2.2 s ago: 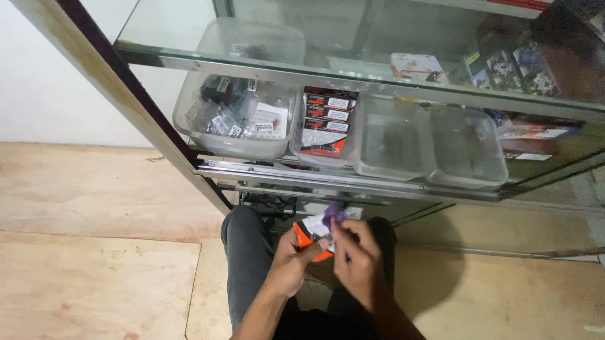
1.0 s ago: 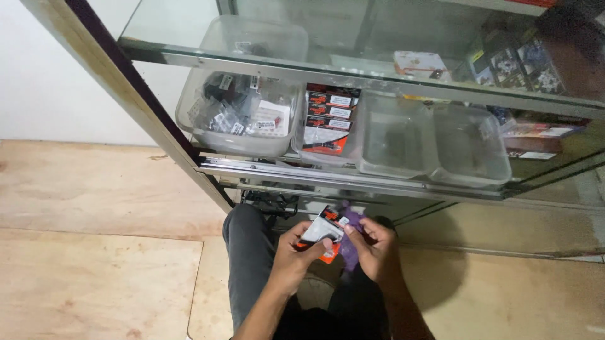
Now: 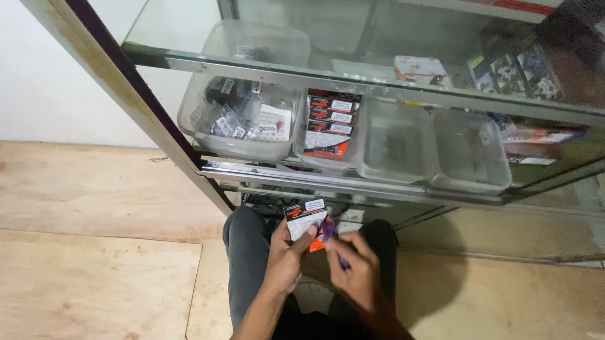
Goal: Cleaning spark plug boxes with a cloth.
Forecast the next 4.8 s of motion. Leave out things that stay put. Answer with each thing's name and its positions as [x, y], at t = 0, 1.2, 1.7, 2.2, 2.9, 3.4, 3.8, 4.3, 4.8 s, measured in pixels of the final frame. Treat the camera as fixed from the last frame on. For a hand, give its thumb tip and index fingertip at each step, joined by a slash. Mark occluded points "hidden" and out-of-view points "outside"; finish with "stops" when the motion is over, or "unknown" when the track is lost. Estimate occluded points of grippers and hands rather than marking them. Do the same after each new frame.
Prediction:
orange, white and black spark plug pack: [308, 225] [323, 241] [325, 246] [326, 251] [317, 230] [326, 244] stops
left hand: [312, 230]/[313, 218] [328, 252]/[323, 233] [327, 256]/[327, 232] [332, 263]/[330, 236] [315, 233]/[295, 206] [330, 245]/[329, 229] [333, 252]/[333, 231] [331, 254]/[330, 239] [332, 244]/[322, 225]
right hand: [330, 249]/[326, 240] [350, 247]/[335, 241] [339, 247]/[324, 242] [341, 250]/[322, 245] [337, 240]/[330, 230] [342, 239]/[330, 231] [340, 241]/[327, 236] [338, 243]/[329, 236] [339, 237]/[331, 224]

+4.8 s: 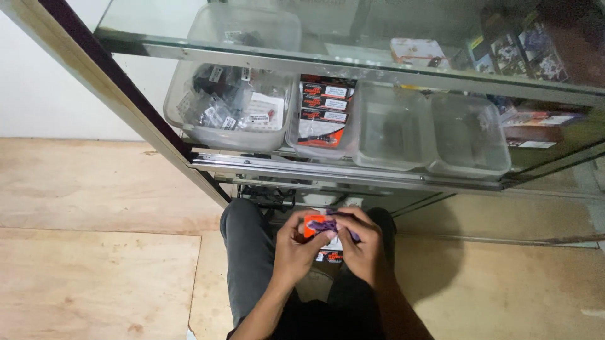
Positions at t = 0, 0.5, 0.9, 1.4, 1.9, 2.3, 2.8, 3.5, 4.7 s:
orange, white and black spark plug pack: [323, 239] [325, 227] [315, 229] [318, 231] [316, 218] [318, 222] [320, 219] [316, 230] [326, 254]
left hand: [331, 236]/[321, 217] [330, 238]/[305, 195] [324, 232]/[308, 209] [327, 234]/[311, 200] [318, 231]/[300, 201] [322, 233]/[307, 203] [328, 237]/[309, 207] [321, 240]/[313, 206] [335, 260]/[325, 213]
right hand: [338, 228]/[329, 216] [343, 225]/[338, 220] [334, 228]/[329, 221] [340, 231]/[333, 225] [340, 228]/[337, 224] [342, 230]/[337, 223] [340, 225]/[336, 222] [340, 235]/[335, 231] [336, 242]/[329, 236]

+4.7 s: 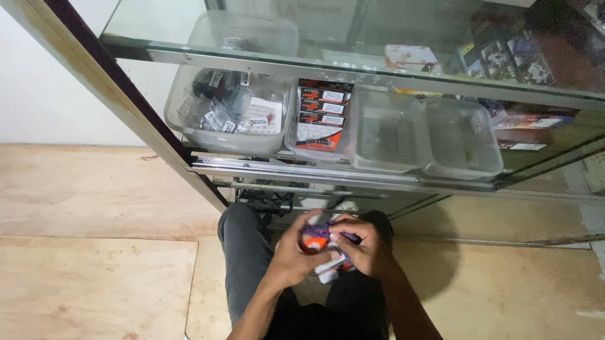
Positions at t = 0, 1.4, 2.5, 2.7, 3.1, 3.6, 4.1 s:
orange, white and black spark plug pack: [324, 253] [316, 224] [316, 221] [313, 223] [310, 225] [310, 227] [312, 230]
purple cloth: [328, 231] [335, 225] [342, 219] [328, 225] [320, 235] [318, 237] [326, 222]
left hand: [334, 258]/[323, 213] [302, 229]/[317, 221] [299, 229]/[315, 203] [299, 240]/[316, 206] [301, 248]/[317, 208] [298, 249]/[317, 208] [298, 254]/[319, 213]
right hand: [334, 241]/[328, 235] [337, 228]/[335, 224] [348, 223]/[342, 221] [330, 235]/[326, 225] [322, 248]/[315, 240] [319, 244]/[311, 242] [331, 236]/[320, 225]

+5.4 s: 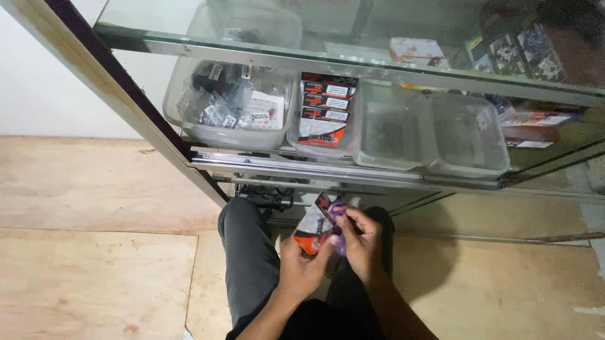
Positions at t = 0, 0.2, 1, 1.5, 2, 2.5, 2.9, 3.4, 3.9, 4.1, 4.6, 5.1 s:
purple cloth: [339, 225] [350, 223] [338, 249] [337, 247] [355, 232] [347, 235] [354, 229] [324, 228] [321, 233] [358, 223] [346, 240] [338, 237]
left hand: [332, 242]/[326, 245] [327, 236]/[321, 213] [324, 245]/[321, 214] [327, 244]/[323, 214] [329, 240]/[325, 216] [331, 240]/[324, 239] [329, 236]/[322, 218] [328, 238]/[323, 219] [326, 244]/[322, 219] [330, 239]/[325, 224] [332, 237]/[316, 224] [325, 237]/[314, 223]
right hand: [339, 220]/[337, 210] [347, 216]/[341, 209] [324, 239]/[324, 232] [323, 243]/[323, 236] [357, 214]/[360, 206] [341, 223]/[343, 218] [344, 217]/[346, 212] [331, 231]/[324, 224] [327, 241]/[319, 235] [354, 215]/[347, 205] [341, 223]/[337, 216] [324, 232]/[327, 223]

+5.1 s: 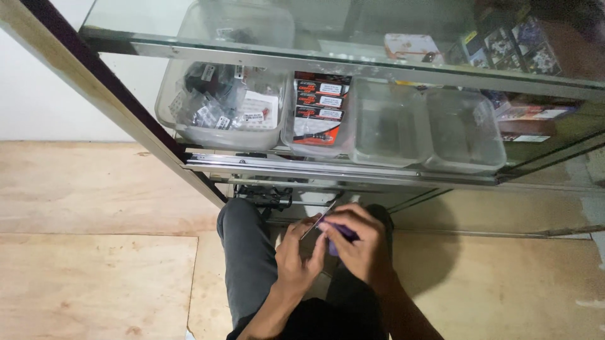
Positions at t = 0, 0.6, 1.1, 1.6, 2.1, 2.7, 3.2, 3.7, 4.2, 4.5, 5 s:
orange, white and black spark plug pack: [319, 221] [315, 222] [306, 224] [307, 232] [306, 230] [306, 227] [321, 238] [318, 210] [318, 220] [324, 225] [326, 232]
purple cloth: [337, 234] [347, 225] [322, 224] [323, 219] [314, 232] [354, 224] [343, 228] [342, 236] [345, 222] [353, 215] [348, 215]
left hand: [324, 234]/[311, 221] [320, 230]/[307, 220] [268, 220]/[308, 190] [271, 218]/[319, 198] [270, 215]/[316, 197] [258, 213]/[315, 194] [283, 208]/[330, 220] [322, 231]/[316, 211] [327, 234]/[323, 213] [332, 240]/[330, 221] [331, 249]/[332, 228]
right hand: [322, 229]/[325, 220] [348, 219]/[350, 208] [320, 238]/[316, 228] [329, 234]/[321, 224] [317, 251]/[310, 242] [355, 217]/[355, 209] [338, 228]/[334, 214] [338, 232]/[342, 227] [339, 219]/[343, 212] [346, 212]/[351, 208] [339, 213]/[347, 207]

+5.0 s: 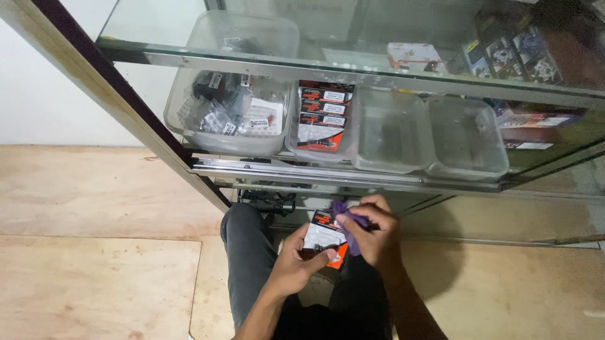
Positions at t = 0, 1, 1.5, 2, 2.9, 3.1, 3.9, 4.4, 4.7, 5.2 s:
orange, white and black spark plug pack: [326, 239] [330, 247] [328, 244] [326, 240] [325, 223] [323, 227] [310, 225] [306, 225] [301, 232] [300, 228]
purple cloth: [349, 223] [341, 219] [342, 217] [350, 223] [347, 240] [344, 241] [326, 255] [317, 253] [311, 268] [297, 226]
left hand: [331, 256]/[332, 235] [334, 264]/[337, 244] [331, 262]/[335, 236] [329, 257]/[332, 235] [331, 240]/[311, 202] [328, 234]/[304, 198] [313, 228]/[300, 191] [302, 220]/[300, 193] [284, 217]/[305, 199] [280, 216]/[304, 200]
right hand: [340, 221]/[348, 215] [327, 227]/[333, 219] [329, 224]/[334, 216] [340, 231]/[348, 226] [342, 234]/[348, 230] [338, 236]/[343, 229] [326, 251]/[327, 248] [317, 252]/[317, 249] [302, 276]/[302, 266] [291, 241]/[288, 224]

